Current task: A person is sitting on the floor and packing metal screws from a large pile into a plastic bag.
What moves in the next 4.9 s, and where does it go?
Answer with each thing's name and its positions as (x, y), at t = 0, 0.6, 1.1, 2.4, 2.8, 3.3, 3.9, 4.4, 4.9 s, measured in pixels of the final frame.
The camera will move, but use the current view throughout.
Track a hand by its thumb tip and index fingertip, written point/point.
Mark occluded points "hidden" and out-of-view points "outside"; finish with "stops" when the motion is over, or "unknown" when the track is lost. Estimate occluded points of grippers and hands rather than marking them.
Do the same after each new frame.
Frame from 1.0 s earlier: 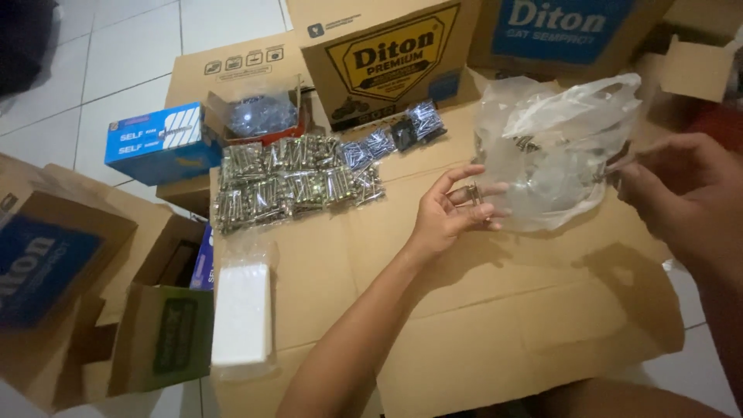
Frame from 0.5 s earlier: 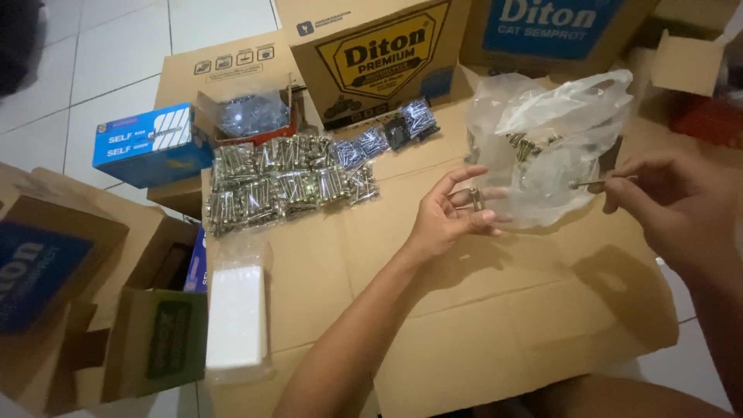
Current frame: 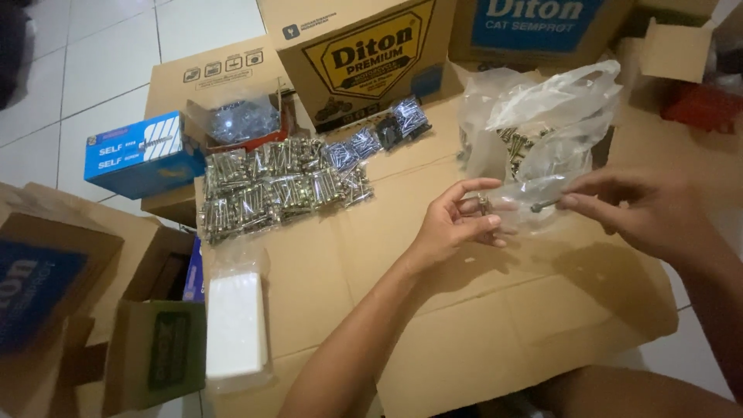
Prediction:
small clear plastic bag with screws: (485, 207) (472, 201) (479, 213) (481, 220) (486, 219) (489, 220) (490, 225) (493, 231) (498, 242)
long metal screw: (554, 202) (594, 165) (605, 169) (597, 210) (583, 213) (593, 206) (588, 209) (566, 209) (578, 198)
left hand: (493, 221)/(497, 183) (487, 214)/(481, 174) (483, 211)/(485, 181) (493, 226)/(495, 201) (495, 231)/(499, 198) (496, 232)/(504, 197) (497, 232)/(510, 198) (502, 238)/(502, 220) (509, 234)/(511, 233)
right hand: (571, 207)/(569, 198) (623, 160)/(621, 153) (641, 166)/(643, 156) (630, 211)/(633, 200) (612, 216)/(621, 202) (626, 209)/(636, 197) (622, 215)/(630, 201) (593, 212)/(589, 200) (607, 191)/(603, 182)

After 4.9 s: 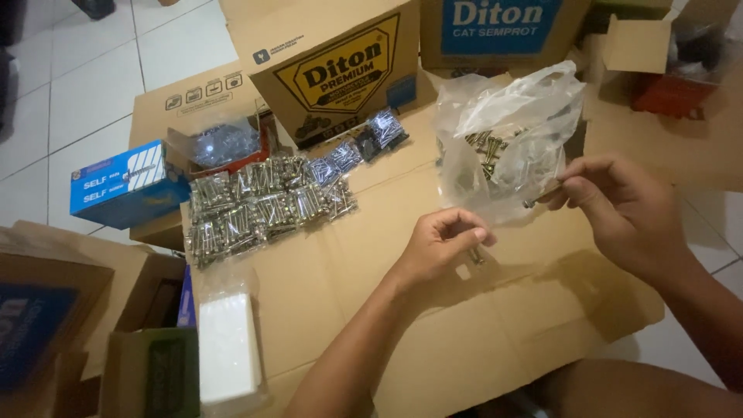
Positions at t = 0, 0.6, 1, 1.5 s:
long metal screw: (544, 195) (527, 211) (534, 203) (539, 201)
left hand: (483, 236)/(486, 234) (488, 253)/(489, 225) (486, 247)/(482, 211) (489, 254)/(489, 217)
right hand: (571, 186)/(566, 178) (549, 202)/(545, 195) (558, 197)/(554, 188) (565, 195)/(562, 187)

